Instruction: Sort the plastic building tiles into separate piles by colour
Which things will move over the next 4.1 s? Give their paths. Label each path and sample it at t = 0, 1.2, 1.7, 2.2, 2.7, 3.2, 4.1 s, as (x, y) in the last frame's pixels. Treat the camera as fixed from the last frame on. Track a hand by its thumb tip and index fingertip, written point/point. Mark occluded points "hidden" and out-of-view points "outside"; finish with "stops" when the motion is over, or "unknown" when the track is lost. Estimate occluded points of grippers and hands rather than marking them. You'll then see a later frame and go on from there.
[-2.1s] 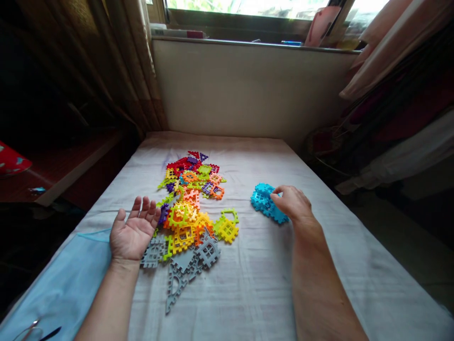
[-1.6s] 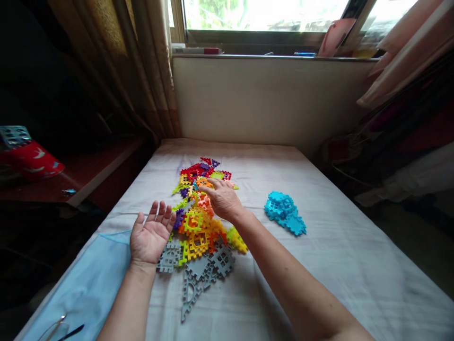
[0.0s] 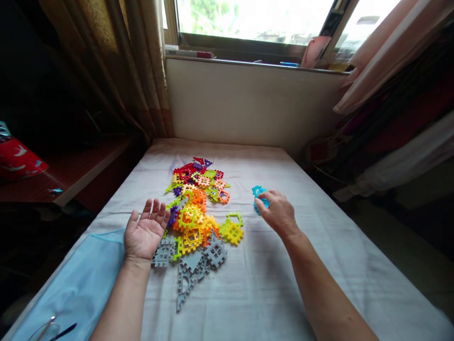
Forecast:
pile of blue tiles: (261, 204) (273, 166) (276, 172) stops
heap of mixed-colour tiles: (194, 218) (194, 218) (194, 218) (194, 218) (203, 213) (198, 213) (196, 211)
left hand: (137, 210)/(148, 201) (135, 211)/(145, 202) (137, 210)/(149, 202) (153, 210)/(161, 204) (220, 244)/(218, 227) (207, 232)/(201, 216) (206, 255)/(209, 234)
right hand: (257, 200)/(256, 200) (263, 171)/(269, 166) (259, 178)/(262, 169) (243, 220)/(241, 210) (242, 233)/(238, 222) (258, 227)/(251, 218) (249, 228)/(250, 220)

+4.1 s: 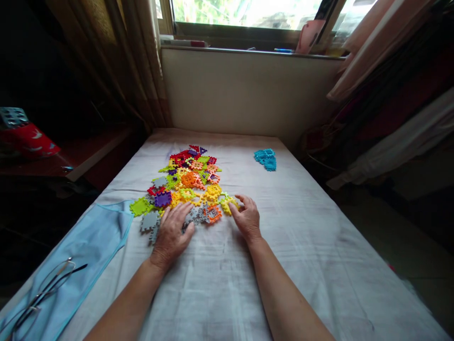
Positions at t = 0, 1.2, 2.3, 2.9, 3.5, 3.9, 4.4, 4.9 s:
yellow frame tile: (231, 203) (242, 190) hidden (244, 190) (244, 190) hidden hidden hidden
yellow lattice tile: (213, 192) (213, 192) (227, 179) (243, 188) (244, 183) (244, 183) hidden hidden
yellow lattice tile: hidden (211, 198) (211, 198) (211, 198) (211, 196) (223, 185) (238, 184) (242, 185)
left hand: (191, 222)/(195, 206) (153, 205)/(152, 197) (161, 206)/(162, 198) (162, 206)/(163, 199) stops
right hand: (232, 203)/(235, 197) (249, 187)/(248, 183) (230, 185)/(228, 184) (251, 184)/(254, 180) (213, 201)/(214, 194) (224, 192)/(226, 185) (235, 186)/(232, 184) (213, 207)/(210, 197)

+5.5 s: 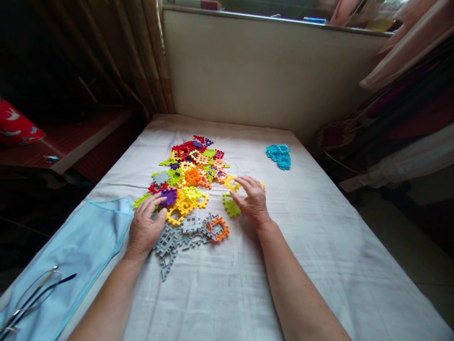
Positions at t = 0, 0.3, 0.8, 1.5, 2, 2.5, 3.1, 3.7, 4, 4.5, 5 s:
yellow lattice tile: (233, 183) (260, 184) (250, 184) (256, 187) hidden hidden hidden hidden hidden hidden hidden
yellow frame tile: (201, 200) (201, 200) (201, 200) (205, 203) (236, 186) (250, 184) (254, 187) hidden hidden hidden hidden
yellow lattice tile: hidden (186, 206) (186, 206) (186, 206) (186, 206) (186, 206) (189, 205) (250, 189) (260, 191) stops
yellow frame tile: (175, 216) (175, 216) (175, 216) (175, 216) (175, 216) (175, 216) (175, 216) (175, 216) (175, 216) (175, 216) (185, 215)
purple square tile: (168, 197) (168, 197) (168, 197) (168, 197) (168, 197) (168, 197) (171, 200) (153, 196) (148, 199) stops
left hand: (163, 208)/(166, 199) (163, 208)/(166, 200) (163, 208)/(166, 200) (168, 210)/(170, 201) (168, 210)/(171, 202) (168, 210)/(171, 203) (174, 213)/(178, 204) (166, 208)/(164, 197) (177, 217)/(177, 209) (181, 223)/(181, 217) (182, 222)/(185, 219)
right hand: (232, 192)/(233, 181) (259, 185)/(263, 180) (248, 186)/(246, 180) (208, 209)/(208, 206) (236, 192)/(236, 192) (245, 188)/(243, 185) (196, 215)/(197, 213) (257, 189)/(254, 196) (273, 193)/(269, 200) (278, 189)/(275, 190) (228, 192)/(225, 198)

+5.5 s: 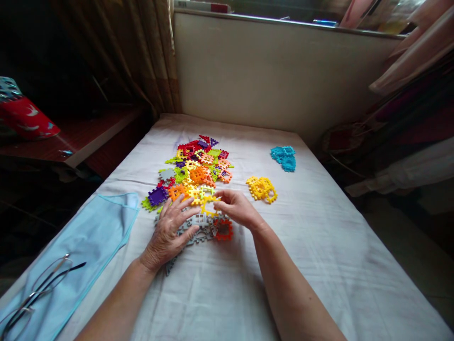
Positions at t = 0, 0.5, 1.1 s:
yellow frame tile: (209, 206) (267, 190) (264, 189)
left hand: (194, 224)/(198, 212) (188, 217)/(192, 207) (183, 212)/(182, 199)
right hand: (213, 203)/(212, 199) (273, 184)/(274, 181) (226, 192)/(221, 186)

